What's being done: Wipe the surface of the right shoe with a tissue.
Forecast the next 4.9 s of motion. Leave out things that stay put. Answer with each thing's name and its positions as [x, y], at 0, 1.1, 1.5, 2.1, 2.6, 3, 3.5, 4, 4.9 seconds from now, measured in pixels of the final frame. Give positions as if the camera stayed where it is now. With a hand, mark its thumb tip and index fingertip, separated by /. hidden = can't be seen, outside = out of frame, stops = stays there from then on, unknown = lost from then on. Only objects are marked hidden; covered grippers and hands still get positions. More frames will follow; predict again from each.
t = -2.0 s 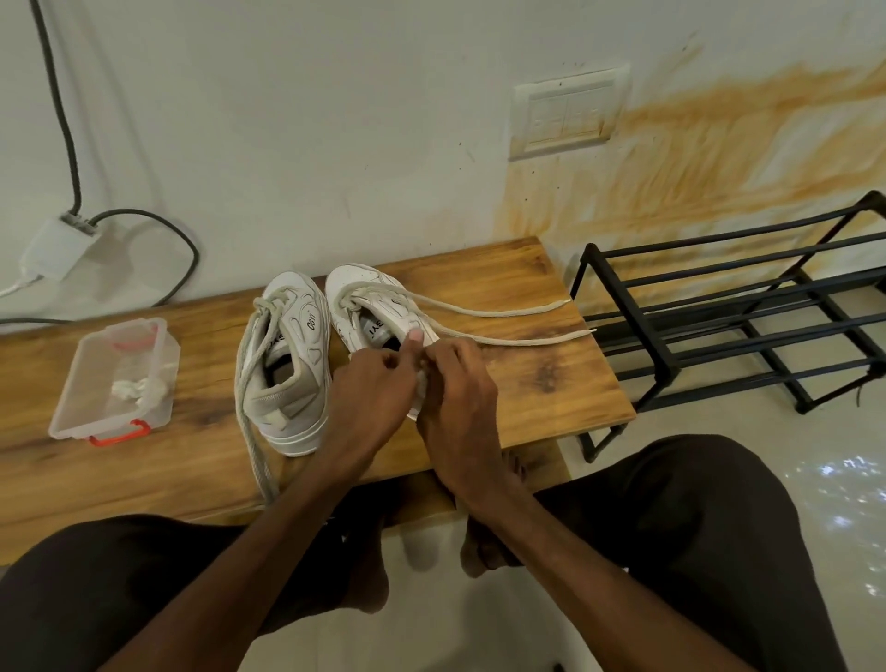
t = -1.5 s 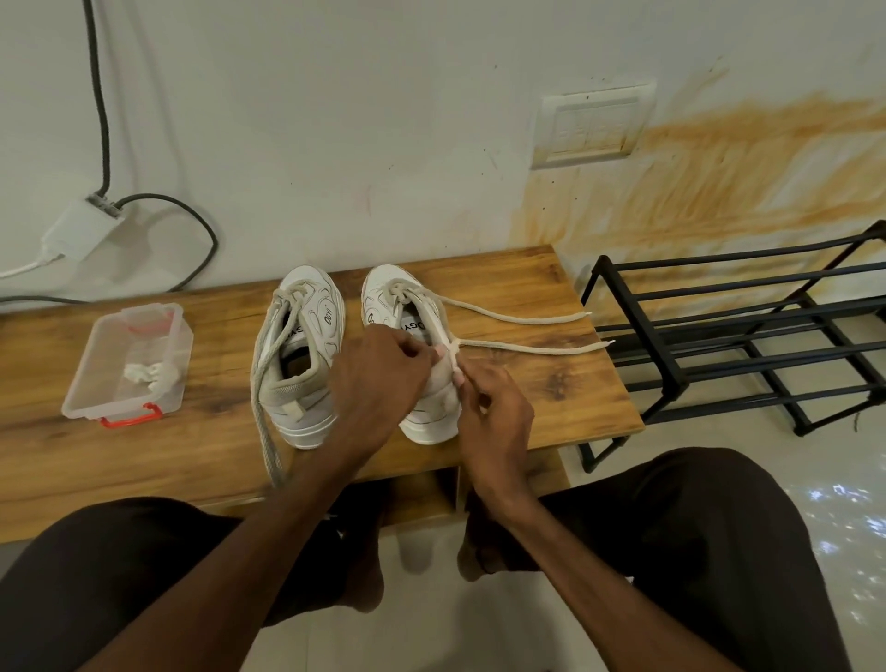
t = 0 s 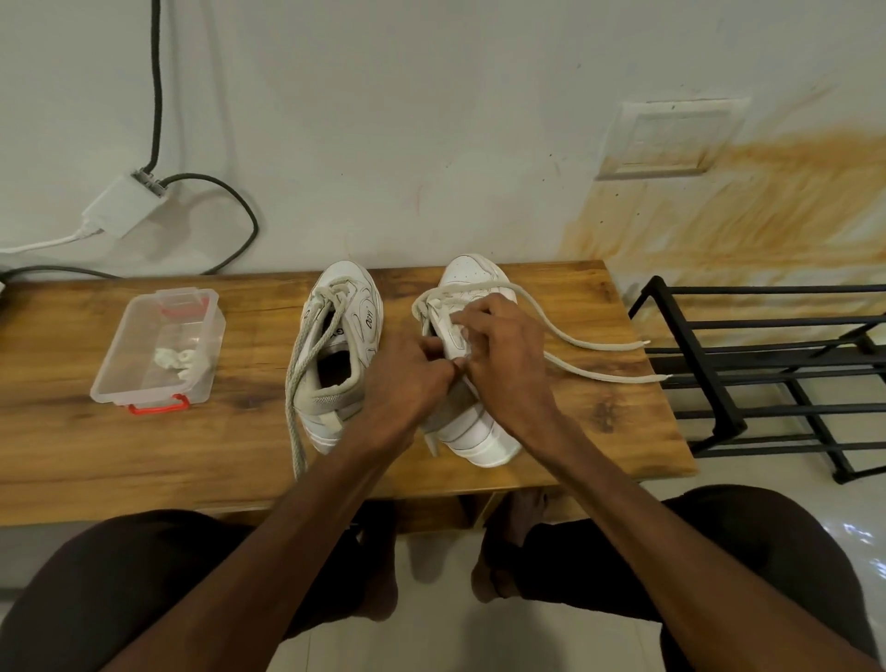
white sneaker with laces (right foot): [468, 358] [452, 353] [454, 351] [461, 355] [456, 352] [461, 349] [470, 360] [467, 368] [464, 387]
small crumpled white tissue: [458, 363] [440, 350] [420, 329] hidden hidden hidden [473, 293] [473, 305] hidden
left hand: [458, 357]/[463, 359] [436, 325]/[425, 340] [428, 327]/[425, 330] [440, 318]/[420, 321] [438, 324]/[425, 339] [453, 333]/[404, 340] [461, 344]/[464, 312] [462, 350]/[443, 333] [487, 332]/[470, 307]
right hand: [468, 343]/[455, 317] [470, 383]/[448, 343] [448, 349]/[433, 326] [498, 332]/[487, 307] [482, 383]/[474, 360] [478, 389]/[475, 353] [500, 302]/[489, 279] [491, 317]/[482, 306] [485, 308]/[470, 298]

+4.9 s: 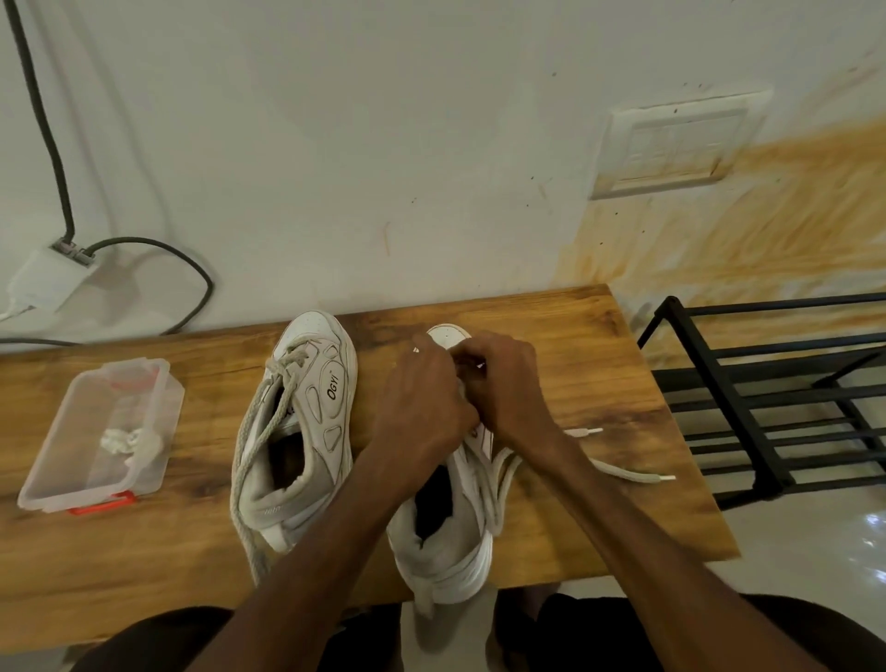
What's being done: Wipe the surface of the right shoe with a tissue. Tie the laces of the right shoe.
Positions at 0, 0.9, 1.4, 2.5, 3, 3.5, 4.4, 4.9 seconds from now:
white sneaker with laces (right foot): [443, 468] [451, 454] [459, 442] [461, 424] [458, 433] [421, 428] [421, 428] [459, 426]
small crumpled white tissue: hidden [436, 314] [465, 325] [502, 382] [511, 341] [140, 357] hidden hidden
left hand: [469, 396]/[448, 365] [480, 384]/[444, 351] [476, 374]/[446, 369] [477, 370]/[441, 360] [462, 308]/[414, 283] outside/[49, 363] [355, 330]/[351, 347] [450, 345]/[442, 367]
right hand: [466, 363]/[448, 353] [447, 314]/[436, 310] [481, 333]/[463, 328] [509, 403]/[498, 397] [512, 353]/[509, 334] [132, 368]/[116, 347] [434, 318]/[434, 318] [471, 344]/[494, 374]

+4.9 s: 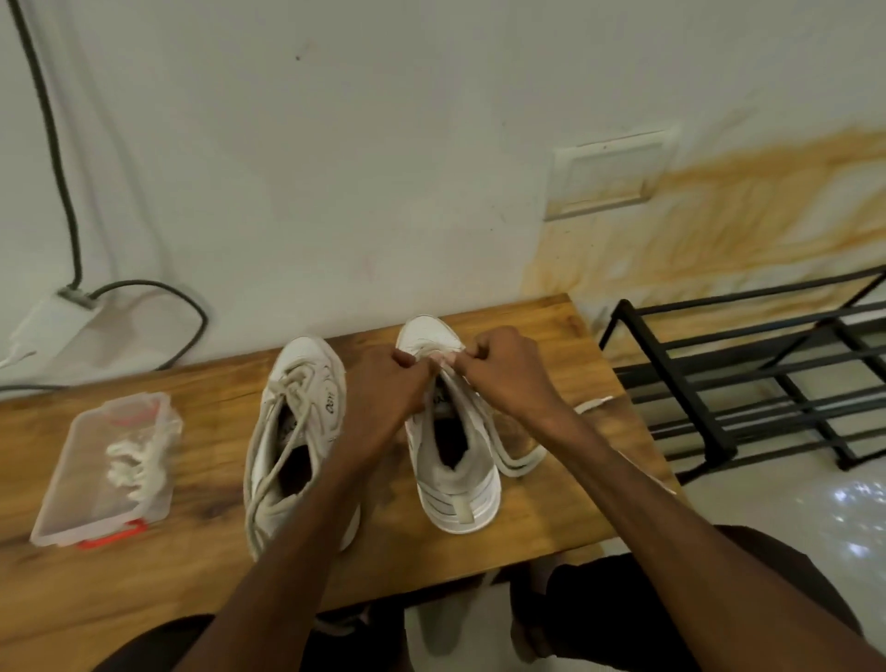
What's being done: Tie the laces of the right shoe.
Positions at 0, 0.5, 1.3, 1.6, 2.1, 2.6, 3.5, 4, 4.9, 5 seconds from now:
left hand: [433, 354]/[427, 375] [380, 327]/[408, 387] [399, 352]/[408, 340] [415, 366]/[420, 351] [416, 348]/[410, 350] [423, 366]/[427, 355] [436, 371]/[417, 390] [397, 353]/[408, 370] [425, 309]/[423, 355] [442, 362]/[443, 379]
right hand: [451, 352]/[473, 376] [464, 341]/[493, 406] [437, 346]/[431, 343] [430, 356]/[427, 346] [447, 347]/[445, 351] [448, 353]/[443, 350] [444, 358]/[457, 365] [495, 328]/[496, 356] [412, 406]/[438, 411] [419, 446]/[447, 440]

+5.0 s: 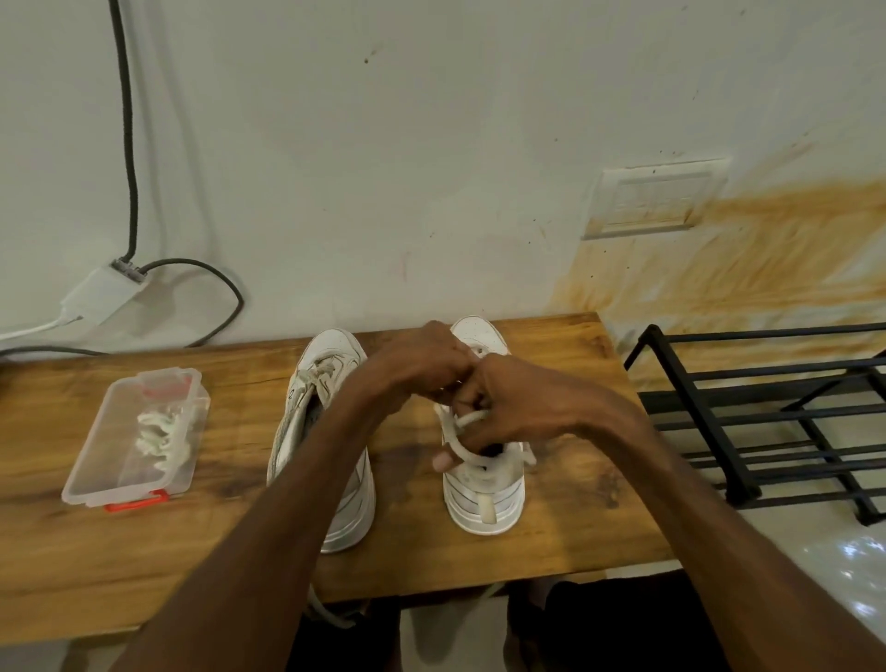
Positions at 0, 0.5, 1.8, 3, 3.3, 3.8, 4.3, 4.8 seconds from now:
left hand: [476, 369]/[474, 386] [480, 371]/[485, 382] [500, 356]/[491, 337] [462, 324]/[453, 342] [460, 326]/[464, 358] [468, 325]/[459, 360] [431, 340]/[412, 366] [446, 246]/[473, 274]
right hand: [449, 449]/[479, 447] [588, 258]/[594, 249] [499, 354]/[492, 348] [472, 349]/[474, 338] [507, 276]/[517, 318] [463, 355]/[470, 350] [520, 371]/[529, 400] [503, 254]/[487, 285]

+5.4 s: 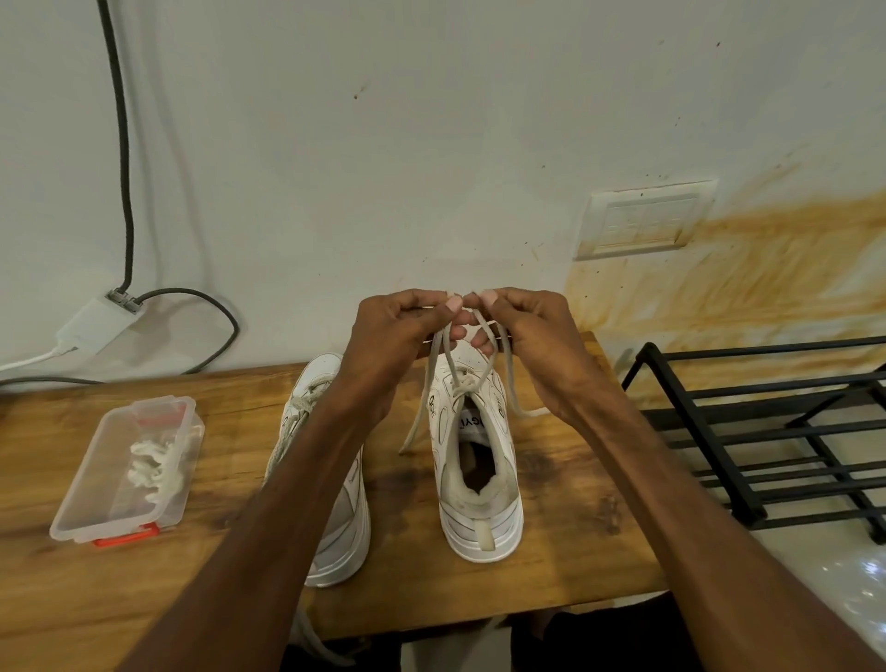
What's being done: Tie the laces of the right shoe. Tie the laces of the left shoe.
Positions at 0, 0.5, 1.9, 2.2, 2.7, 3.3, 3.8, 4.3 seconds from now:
white sneaker with laces (right foot): [473, 446] [475, 448] [478, 453] [477, 456] [475, 452] [484, 459] [524, 450] [525, 443]
left hand: [457, 303]/[456, 304] [484, 327]/[487, 342] [462, 345]/[476, 355] [456, 335]/[467, 352] [424, 374]/[413, 375] [423, 355]/[408, 379] [495, 370]/[491, 392] [290, 403]/[281, 374]
right hand: [487, 298]/[468, 305] [481, 339]/[473, 325] [468, 339]/[470, 336] [458, 333]/[466, 334] [536, 336]/[529, 335] [523, 359]/[523, 364] [515, 434]/[504, 375] [385, 384]/[391, 380]

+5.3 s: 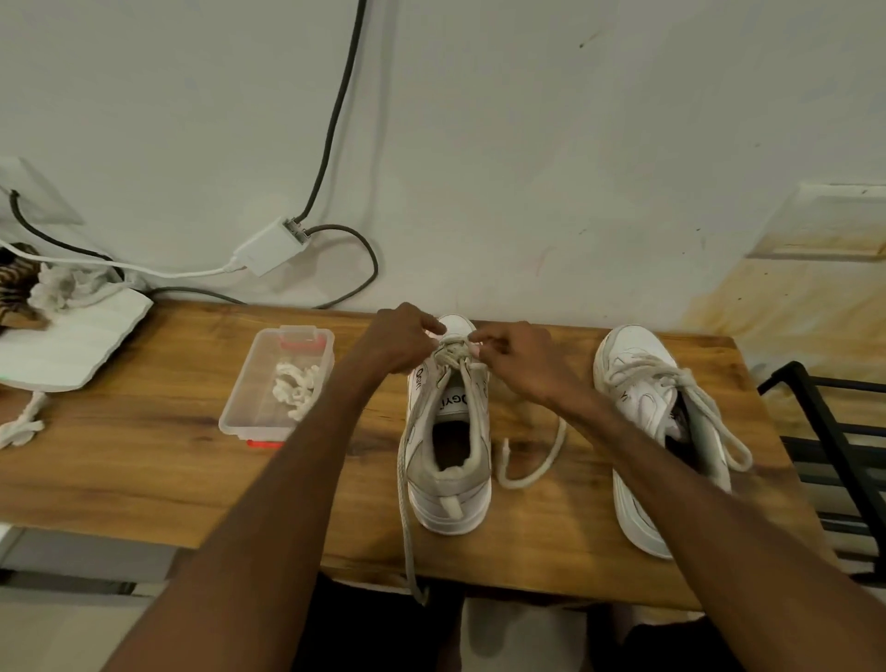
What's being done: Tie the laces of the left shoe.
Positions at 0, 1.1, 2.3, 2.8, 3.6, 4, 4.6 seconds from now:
white sneaker with laces (left foot): [450, 423] [481, 432] [489, 428] [493, 429] [494, 438] stops
left hand: [436, 343]/[445, 336] [466, 352]/[462, 351] [465, 359]/[459, 354] [456, 359]/[456, 375] [462, 302]/[464, 332] [449, 354]/[423, 353] [486, 392]/[472, 352]
right hand: [474, 350]/[472, 340] [494, 355]/[482, 356] [500, 357]/[502, 359] [529, 363]/[535, 389] [475, 400]/[462, 369] [459, 396]/[474, 395] [550, 255]/[551, 238]

